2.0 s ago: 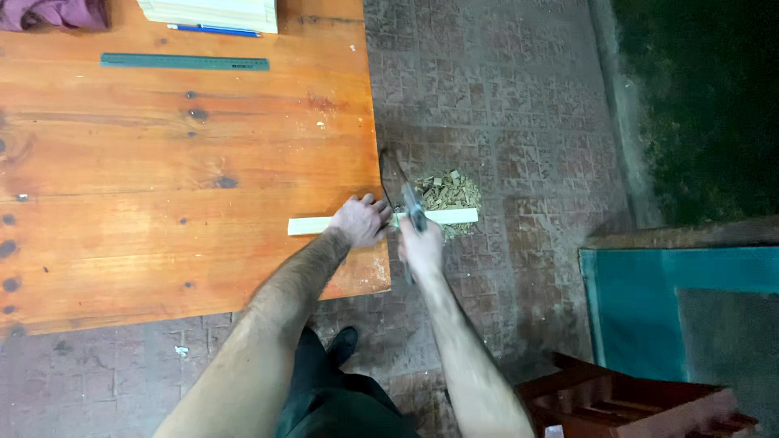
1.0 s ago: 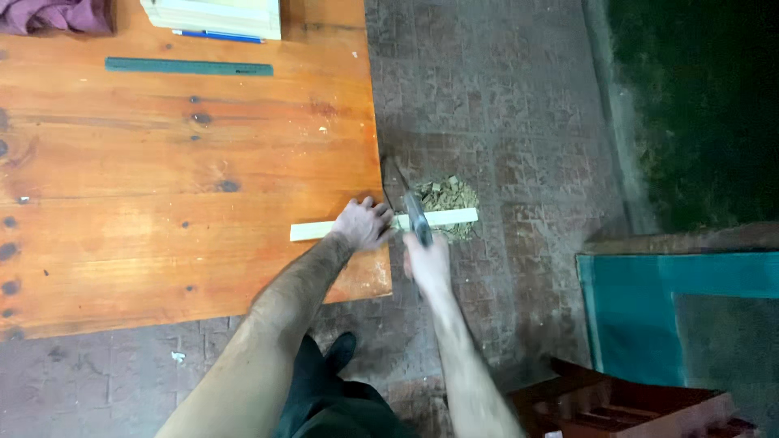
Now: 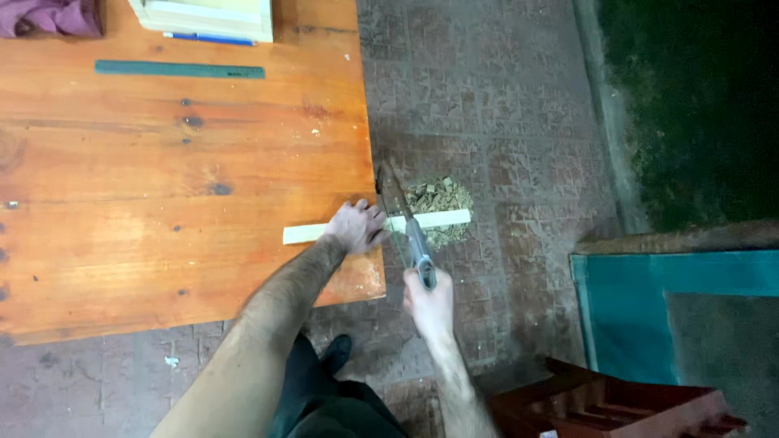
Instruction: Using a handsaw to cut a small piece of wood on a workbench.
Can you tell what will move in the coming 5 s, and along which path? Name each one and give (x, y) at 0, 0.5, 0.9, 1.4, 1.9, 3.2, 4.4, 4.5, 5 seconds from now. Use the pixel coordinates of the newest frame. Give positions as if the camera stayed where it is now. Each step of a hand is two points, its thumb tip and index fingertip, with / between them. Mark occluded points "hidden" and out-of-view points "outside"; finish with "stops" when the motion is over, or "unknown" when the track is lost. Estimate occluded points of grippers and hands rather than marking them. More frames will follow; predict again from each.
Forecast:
hacksaw with gray handle: (411, 227) (403, 212) (404, 215) (411, 220) (401, 199) (414, 233) (402, 201) (408, 219) (402, 204)
right hand: (408, 271)/(406, 285) (399, 252)/(397, 263) (400, 256)/(400, 266) (407, 263)/(407, 275) (395, 230)/(395, 237) (408, 283)/(407, 294) (395, 237)/(396, 248) (403, 264)/(404, 273) (397, 240)/(397, 253)

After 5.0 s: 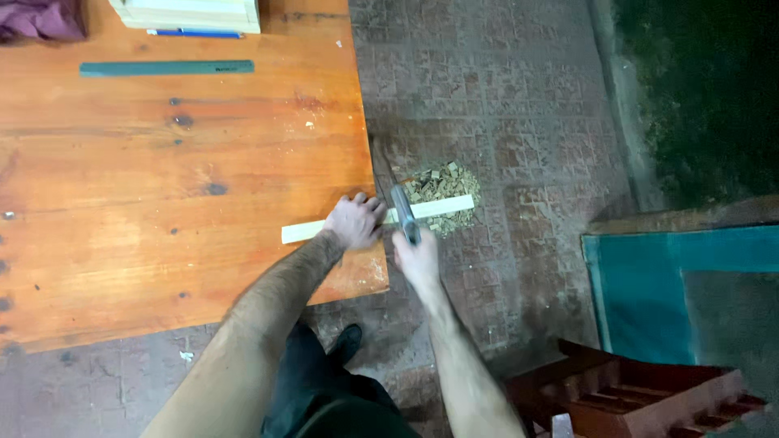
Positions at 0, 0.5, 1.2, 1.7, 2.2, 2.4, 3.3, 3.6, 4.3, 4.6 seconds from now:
hacksaw with gray handle: (399, 198) (420, 240) (423, 233) (398, 192) (417, 224) (399, 195) (412, 212) (405, 208) (416, 222) (396, 195)
right hand: (395, 236)/(396, 249) (416, 293)/(419, 309) (418, 286)/(420, 294) (393, 223)/(393, 231) (411, 271)/(416, 276) (395, 233)/(398, 240) (410, 248)/(413, 258) (403, 245)/(406, 253) (413, 268)/(418, 285) (393, 223)/(393, 232)

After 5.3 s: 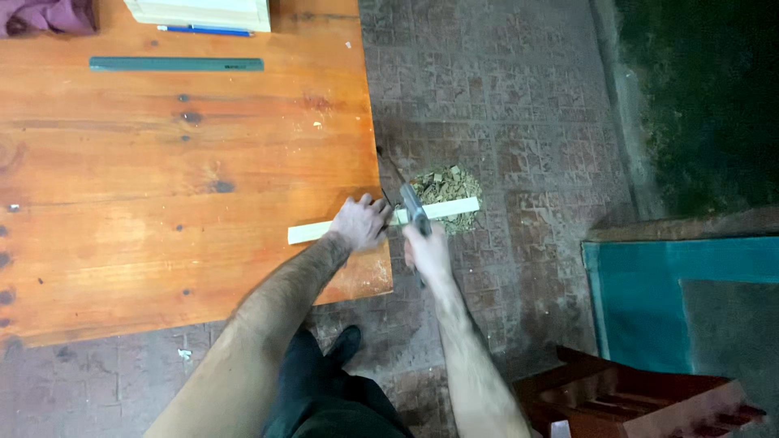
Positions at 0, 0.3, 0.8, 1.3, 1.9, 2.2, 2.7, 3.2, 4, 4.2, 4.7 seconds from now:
hacksaw with gray handle: (410, 201) (412, 207) (414, 203) (423, 223) (416, 211) (430, 222) (419, 213) (411, 206) (420, 211) (405, 198) (421, 221)
right hand: (406, 227)/(407, 240) (409, 238)/(411, 249) (409, 224)/(410, 237) (418, 261)/(423, 274) (408, 243)/(412, 257) (426, 261)/(434, 277) (413, 249)/(415, 258) (406, 236)/(408, 244) (417, 243)/(422, 256) (400, 226)/(403, 237) (418, 262)/(424, 267)

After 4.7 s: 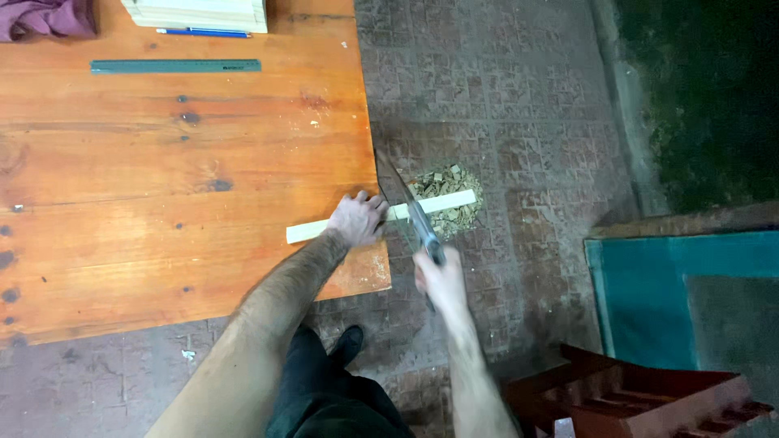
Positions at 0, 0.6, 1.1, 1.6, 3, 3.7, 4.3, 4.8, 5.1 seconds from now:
hacksaw with gray handle: (416, 213) (415, 216) (418, 204) (413, 208) (400, 189) (398, 192) (412, 205) (421, 219) (414, 207)
right hand: (414, 254)/(420, 259) (416, 260)/(420, 273) (414, 230)/(419, 239) (414, 244)/(416, 259) (396, 213)/(396, 224) (393, 224)/(396, 239) (408, 247)/(411, 256) (421, 267)/(423, 275) (410, 246)/(413, 254)

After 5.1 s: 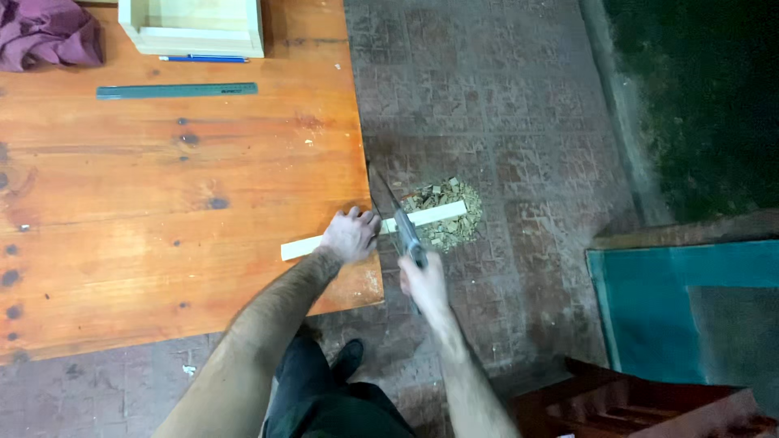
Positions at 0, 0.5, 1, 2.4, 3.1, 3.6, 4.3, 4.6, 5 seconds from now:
hacksaw with gray handle: (402, 220) (407, 233) (408, 228) (421, 253) (420, 253) (405, 230) (405, 238) (415, 250) (414, 246)
right hand: (399, 258)/(402, 266) (407, 283)/(413, 290) (408, 270)/(413, 279) (422, 311)/(433, 327) (420, 313)/(431, 328) (403, 277)/(411, 290) (402, 290)/(408, 299) (413, 307)/(420, 317) (415, 305)/(422, 315)

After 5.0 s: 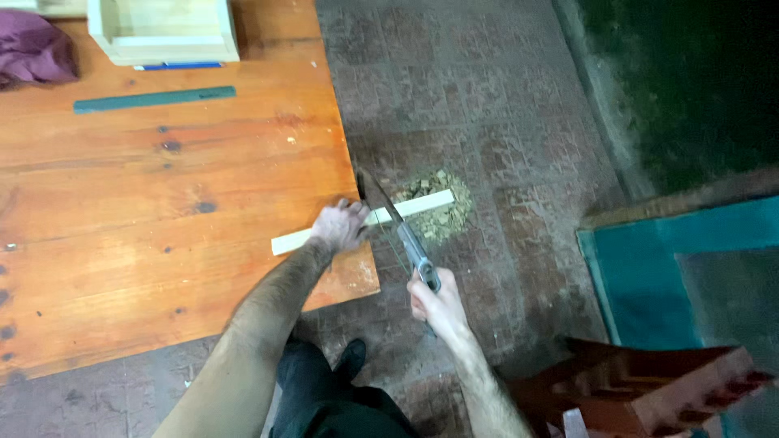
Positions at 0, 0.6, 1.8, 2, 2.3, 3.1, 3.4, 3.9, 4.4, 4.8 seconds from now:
hacksaw with gray handle: (403, 229) (426, 213) (313, 154) (326, 166) (349, 179) (352, 196) (369, 218) (389, 247) (388, 259) (390, 263)
pale wooden strip: (363, 221) (363, 222) (256, 217) (275, 224) (314, 220) (333, 224) (351, 242) (369, 260) stops
left hand: (367, 231)/(362, 215) (371, 230)/(359, 215) (249, 231)/(243, 225) (280, 234)/(276, 223) (314, 223)/(310, 212) (335, 233)/(326, 219) (349, 252)/(343, 236) (369, 270)/(365, 254) stops
right hand: (408, 286)/(416, 295) (430, 288)/(435, 302) (341, 224)/(354, 228) (349, 236)/(362, 244) (361, 246)/(377, 265) (373, 271)/(357, 290) (389, 297)/(370, 313) (395, 330)/(374, 341) (381, 341)/(358, 349) (371, 347)/(346, 353)

